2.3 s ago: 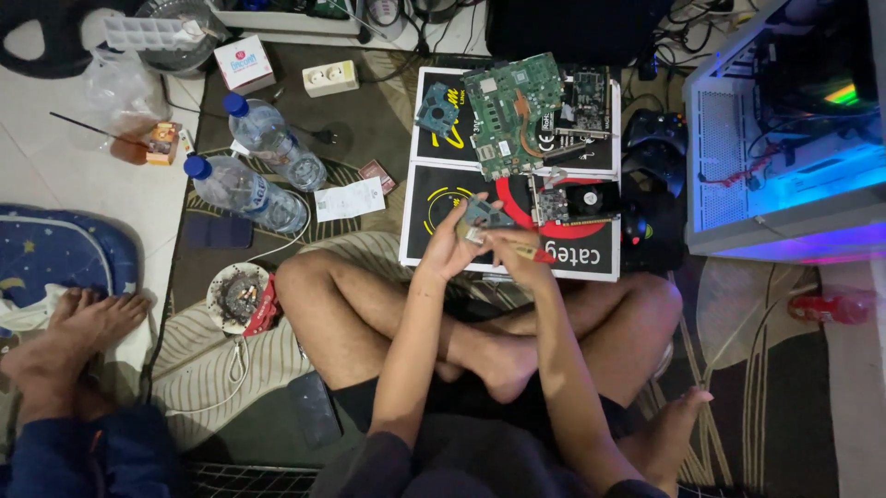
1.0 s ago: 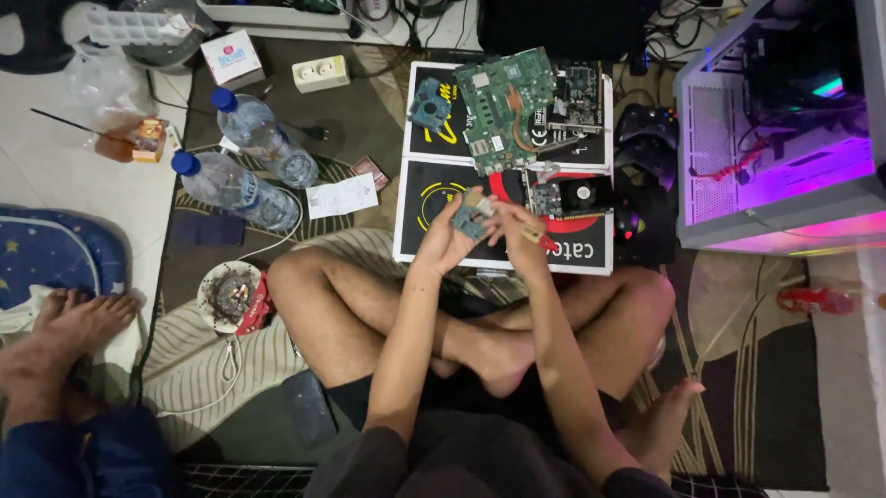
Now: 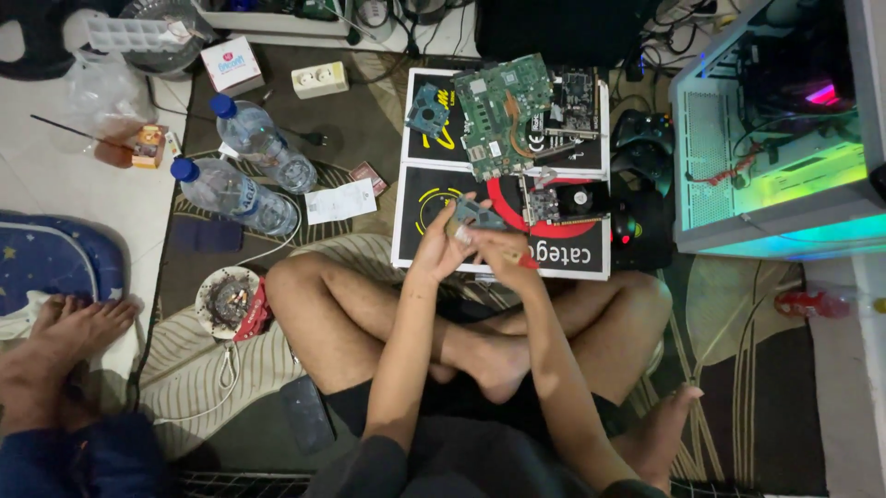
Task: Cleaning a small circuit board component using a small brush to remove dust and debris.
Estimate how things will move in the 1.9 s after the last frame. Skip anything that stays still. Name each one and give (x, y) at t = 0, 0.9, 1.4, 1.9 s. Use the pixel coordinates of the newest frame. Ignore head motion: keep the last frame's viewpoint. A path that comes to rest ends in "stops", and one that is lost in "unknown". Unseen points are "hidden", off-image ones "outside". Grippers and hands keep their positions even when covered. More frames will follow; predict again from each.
small wooden-handled brush: (493, 246) (494, 244) (505, 235) (511, 231)

